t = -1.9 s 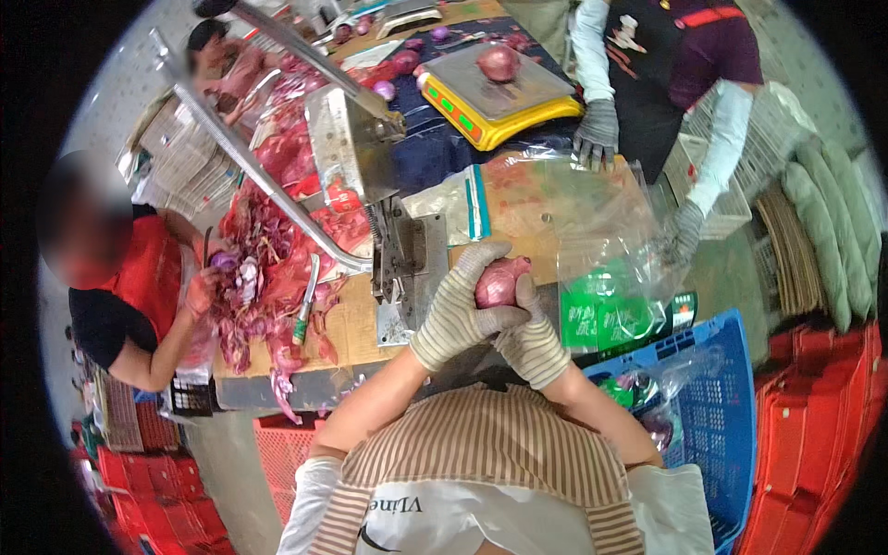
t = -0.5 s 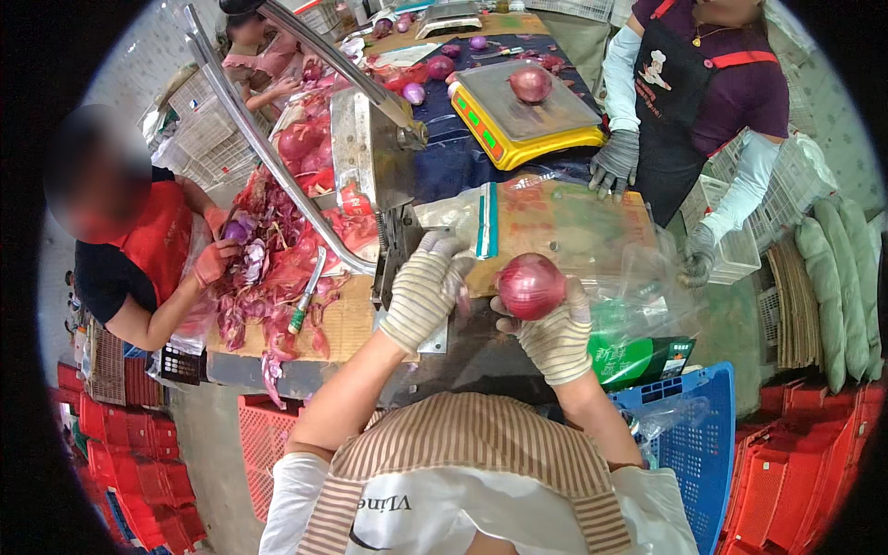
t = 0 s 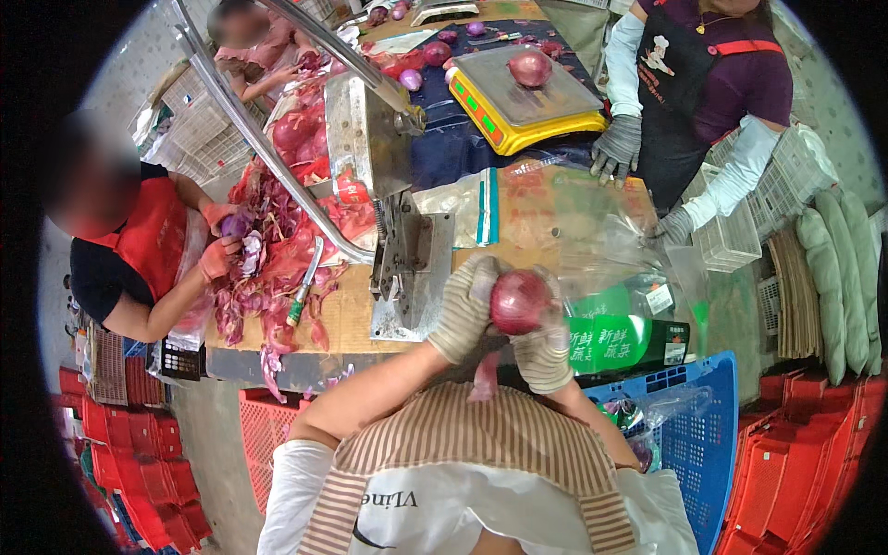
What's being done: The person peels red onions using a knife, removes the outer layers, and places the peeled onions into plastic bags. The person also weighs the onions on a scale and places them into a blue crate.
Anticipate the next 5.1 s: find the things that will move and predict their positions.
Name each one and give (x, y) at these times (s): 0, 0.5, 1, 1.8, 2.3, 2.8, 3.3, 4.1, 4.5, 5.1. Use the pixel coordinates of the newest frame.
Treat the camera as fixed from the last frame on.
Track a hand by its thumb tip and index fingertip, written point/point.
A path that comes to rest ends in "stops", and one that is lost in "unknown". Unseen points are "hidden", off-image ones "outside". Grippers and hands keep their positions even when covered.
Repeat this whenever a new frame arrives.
red onion: (518, 301) (513, 302) (516, 284) (524, 291) (520, 326) (530, 319) (506, 267) (531, 87) (523, 86) (523, 86)
clear plastic bag with green label: (617, 298) (617, 298) (617, 298) (617, 298) (617, 298) (617, 298) (617, 298) (617, 298) (617, 298) (617, 256)
left hand: (498, 274)/(505, 268) (529, 295)/(532, 274) (502, 262)/(519, 252) (502, 275)/(505, 265) (499, 305)/(495, 280) (519, 348)/(513, 286) (477, 268)/(486, 278) (312, 332)/(319, 331) (325, 333)/(325, 330) (333, 336)/(330, 330)
right hand: (550, 305)/(530, 271) (524, 305)/(519, 269) (519, 284)/(530, 261) (558, 269)/(511, 273) (530, 301)/(513, 292) (539, 305)/(519, 295) (527, 263)/(516, 246) (525, 109)/(548, 85) (575, 139)/(587, 125) (633, 268)/(634, 263)

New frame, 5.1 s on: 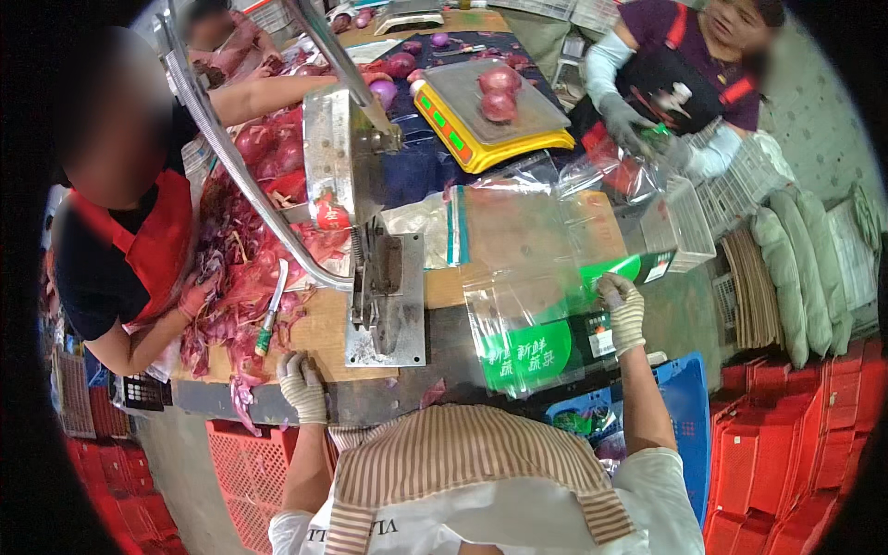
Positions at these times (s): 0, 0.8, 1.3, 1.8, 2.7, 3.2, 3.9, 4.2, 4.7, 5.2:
clear plastic bag with green label: (590, 271) (559, 291) (545, 301) (533, 291) stops
right hand: (602, 281)/(602, 276) (573, 304)/(570, 302) (588, 297)/(583, 296) (533, 325)/(541, 283) (521, 323)/(526, 296) (522, 318)/(528, 294) (516, 327)/(521, 300) (515, 332)/(520, 304) stops

